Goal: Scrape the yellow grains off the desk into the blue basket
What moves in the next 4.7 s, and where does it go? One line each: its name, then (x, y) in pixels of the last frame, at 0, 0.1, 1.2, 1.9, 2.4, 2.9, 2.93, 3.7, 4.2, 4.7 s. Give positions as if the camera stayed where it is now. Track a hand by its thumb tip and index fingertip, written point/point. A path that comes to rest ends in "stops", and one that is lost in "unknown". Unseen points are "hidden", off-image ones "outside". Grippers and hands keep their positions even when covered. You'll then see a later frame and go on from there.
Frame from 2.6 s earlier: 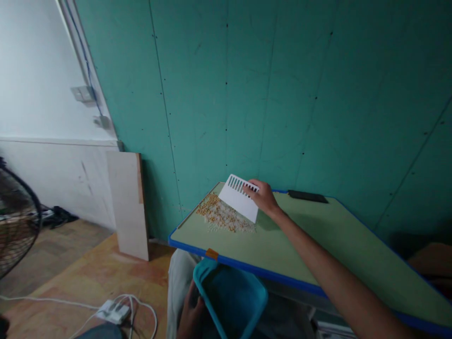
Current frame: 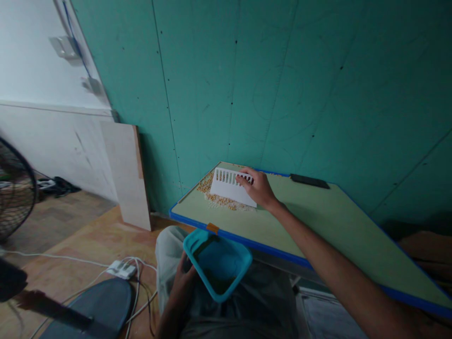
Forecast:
white slotted scraper: (233, 186) (232, 186) (226, 191) (224, 191) (221, 194) (220, 195) (220, 195) (218, 198) stops
pile of yellow grains: (220, 200) (220, 199) (219, 207) (218, 206) (218, 209) (218, 211) (218, 211) (216, 215) (214, 218) (213, 219)
right hand: (237, 177)/(236, 176) (237, 177)/(235, 176) (229, 181)/(229, 181) (227, 182)/(227, 181) (225, 185)/(224, 183) (223, 186)/(223, 184) (223, 186)/(223, 184) (221, 189)/(221, 187) (219, 191)/(219, 189) (218, 192)/(218, 190)

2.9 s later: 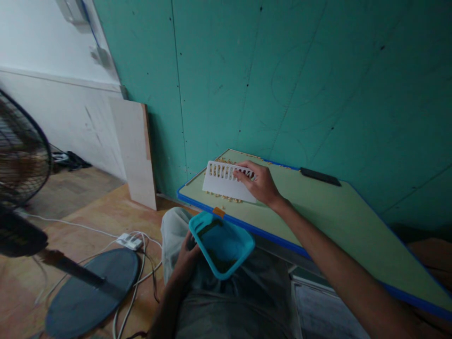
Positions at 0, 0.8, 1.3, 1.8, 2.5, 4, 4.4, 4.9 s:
white slotted scraper: (229, 181) (227, 183) (225, 185) (225, 186) (223, 189) stops
pile of yellow grains: (225, 197) (222, 200) (221, 203) (220, 204) (223, 164) stops
right hand: (233, 172)/(233, 170) (231, 175)/(230, 172) (229, 177)/(229, 174) (228, 177)/(228, 175) (227, 179)/(227, 177) stops

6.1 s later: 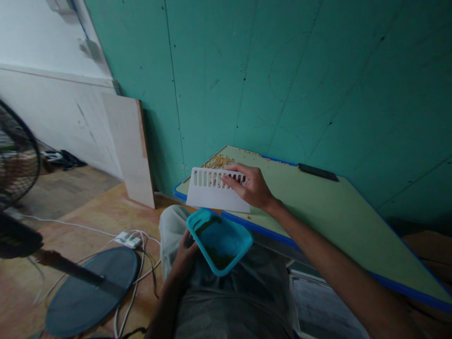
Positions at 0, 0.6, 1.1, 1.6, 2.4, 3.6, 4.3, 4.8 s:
white slotted scraper: (219, 189) (284, 196) (293, 204) (281, 203) (258, 181) (264, 189) (259, 191) (256, 195)
blue plastic basket: (220, 241) (221, 241) (231, 252) (235, 255) (223, 237) stops
pile of yellow grains: (220, 163) (220, 163) (220, 163) (220, 163) (219, 175) (225, 174) (222, 174) (221, 172)
left hand: (201, 237)/(198, 221) (202, 237)/(199, 222) (213, 244)/(209, 222) (215, 244)/(212, 225) (207, 236)/(200, 223) (213, 247)/(206, 224) (214, 246)/(210, 226) (214, 245)/(210, 227)
right hand: (222, 178)/(222, 176) (288, 180)/(289, 181) (296, 191)/(301, 194) (289, 188)/(292, 193) (267, 167)/(268, 170) (269, 170)/(268, 176) (265, 174)/(264, 178) (262, 177)/(261, 182)

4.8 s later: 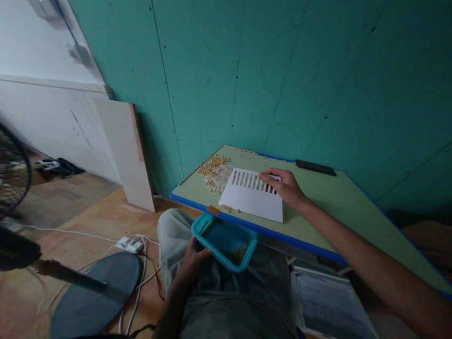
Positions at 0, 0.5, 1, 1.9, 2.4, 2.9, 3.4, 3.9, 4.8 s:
white slotted scraper: (253, 194) (247, 198) (246, 198) (247, 198) (246, 198) (252, 182) (247, 185) (244, 188) (244, 186)
right hand: (257, 176)/(258, 181) (252, 178)/(255, 184) (253, 180)/(254, 185) (253, 197)/(256, 199) (252, 197)/(257, 201) (257, 180)/(262, 187) (252, 181)/(257, 186) (249, 184)/(254, 188) (250, 179)/(253, 185)

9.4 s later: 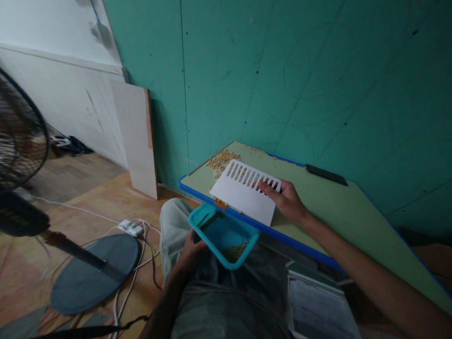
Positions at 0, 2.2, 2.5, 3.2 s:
white slotted scraper: (246, 191) (233, 178) stops
blue plastic basket: (224, 235) (206, 229) stops
pile of yellow grains: (222, 162) (213, 159) stops
left hand: (208, 240)/(207, 222) (191, 234)/(187, 216) stops
right hand: (258, 184)/(255, 189) (243, 168)/(245, 177) stops

